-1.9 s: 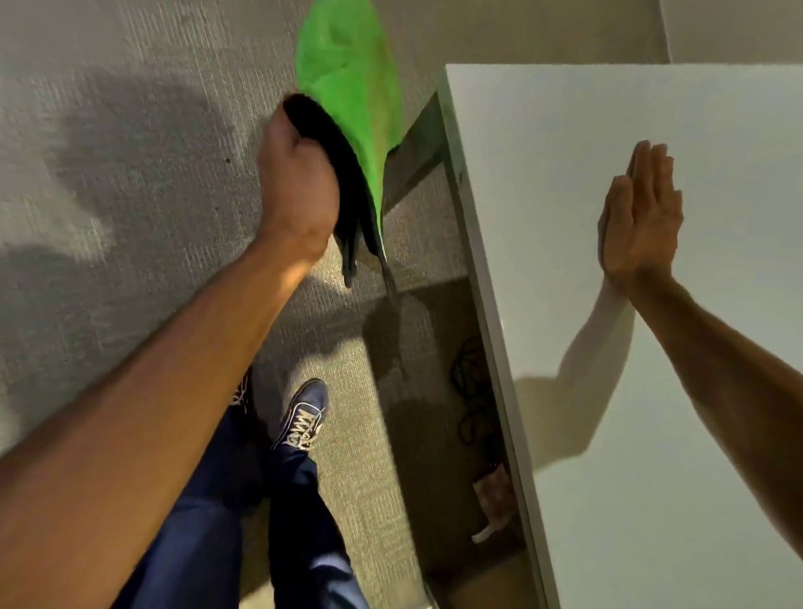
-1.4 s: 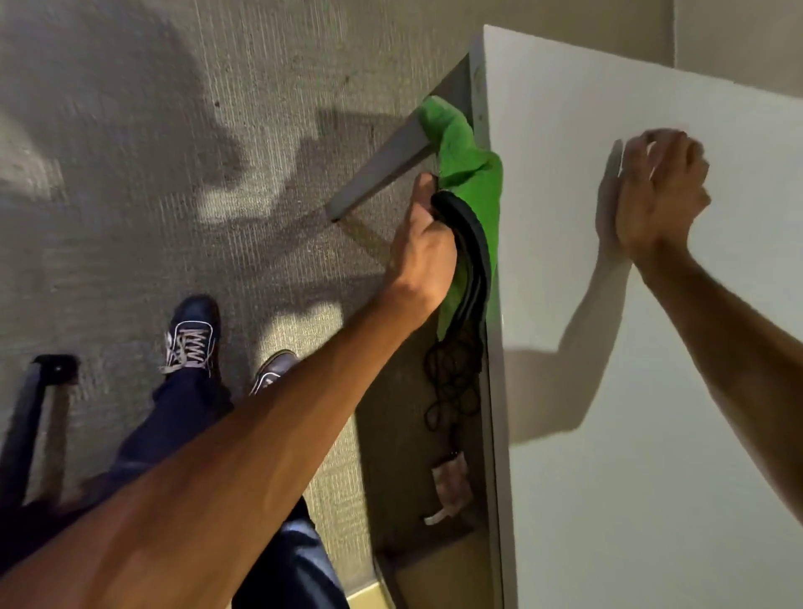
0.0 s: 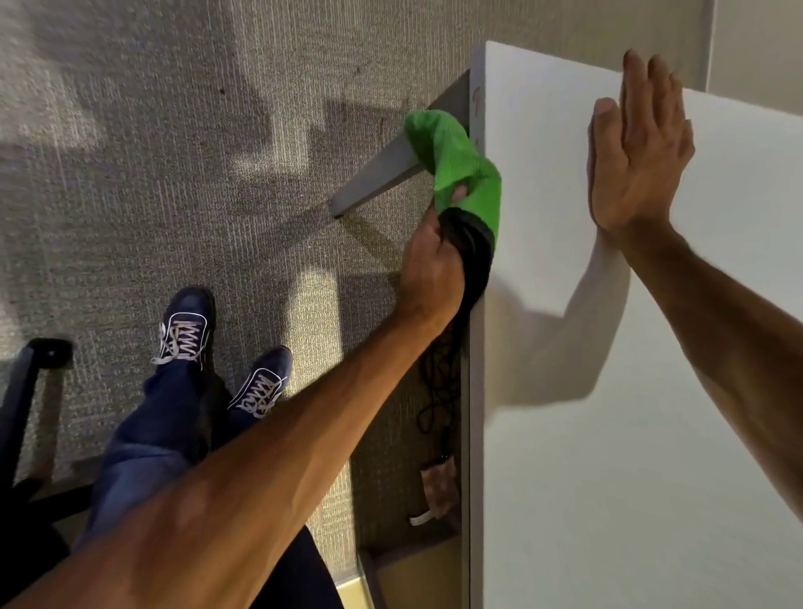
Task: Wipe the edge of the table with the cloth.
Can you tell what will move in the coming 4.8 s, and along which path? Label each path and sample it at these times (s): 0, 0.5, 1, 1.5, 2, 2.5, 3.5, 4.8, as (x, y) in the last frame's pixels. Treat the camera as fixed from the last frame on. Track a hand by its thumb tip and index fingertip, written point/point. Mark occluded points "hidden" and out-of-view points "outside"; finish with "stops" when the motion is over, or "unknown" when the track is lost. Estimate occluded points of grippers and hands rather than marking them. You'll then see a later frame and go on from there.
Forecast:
green cloth with black trim: (462, 188) (487, 205) (483, 165) (467, 285) (466, 151) (460, 77) (462, 106) (482, 221)
left hand: (457, 225)/(466, 205) (541, 250)/(452, 177) (526, 187)/(468, 124) (487, 328)/(464, 254) (490, 173)/(458, 113) (478, 20)/(450, 24) (490, 107)/(448, 70) (504, 240)/(460, 179)

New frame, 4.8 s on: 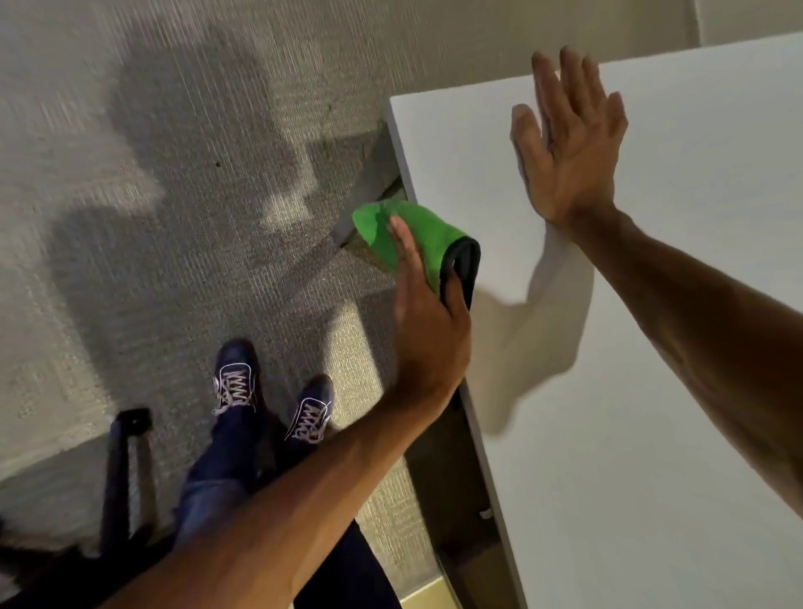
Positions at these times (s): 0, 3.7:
green cloth with black trim: (427, 249) (457, 114)
left hand: (449, 260)/(400, 217) (485, 92)/(485, 104)
right hand: (528, 106)/(551, 53) (635, 146)/(668, 179)

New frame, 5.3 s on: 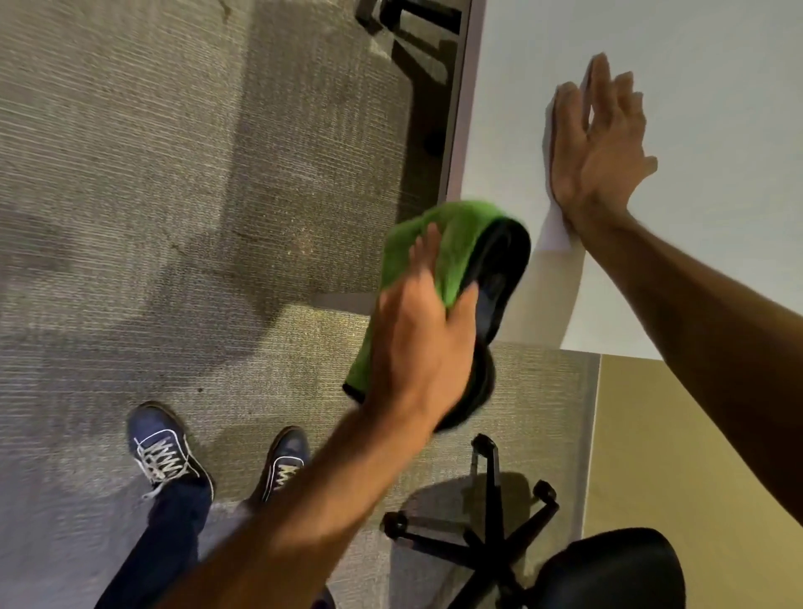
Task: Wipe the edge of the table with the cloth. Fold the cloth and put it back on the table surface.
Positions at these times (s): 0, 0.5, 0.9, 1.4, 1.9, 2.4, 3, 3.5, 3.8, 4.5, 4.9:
green cloth with black trim: (449, 295) (455, 289) (460, 293) (476, 216) (454, 337) (477, 429) outside hidden hidden outside outside
left hand: (463, 279)/(432, 263) (473, 278)/(434, 243) (481, 281)/(439, 219) (478, 201)/(448, 168) (466, 333)/(437, 290) (471, 442)/(473, 361) unknown

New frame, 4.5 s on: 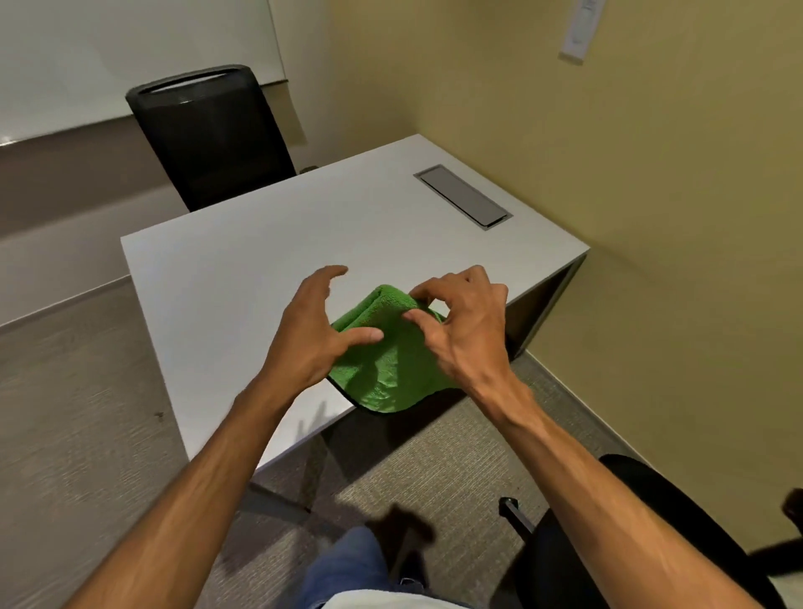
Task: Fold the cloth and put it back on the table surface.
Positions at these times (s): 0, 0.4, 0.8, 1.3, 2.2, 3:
green cloth with black trim: (389, 352) (469, 286) (502, 222) (530, 225) (538, 233) (533, 233)
left hand: (386, 334)/(349, 269) (422, 300)/(420, 281) (464, 208)/(455, 204) (500, 198)/(493, 203) (520, 229)/(502, 226) (541, 244)/(530, 232)
right hand: (403, 307)/(413, 295) (491, 247)/(500, 233) (541, 206)/(546, 199) (561, 208)/(566, 204) (549, 216)/(547, 212) (547, 241)/(540, 226)

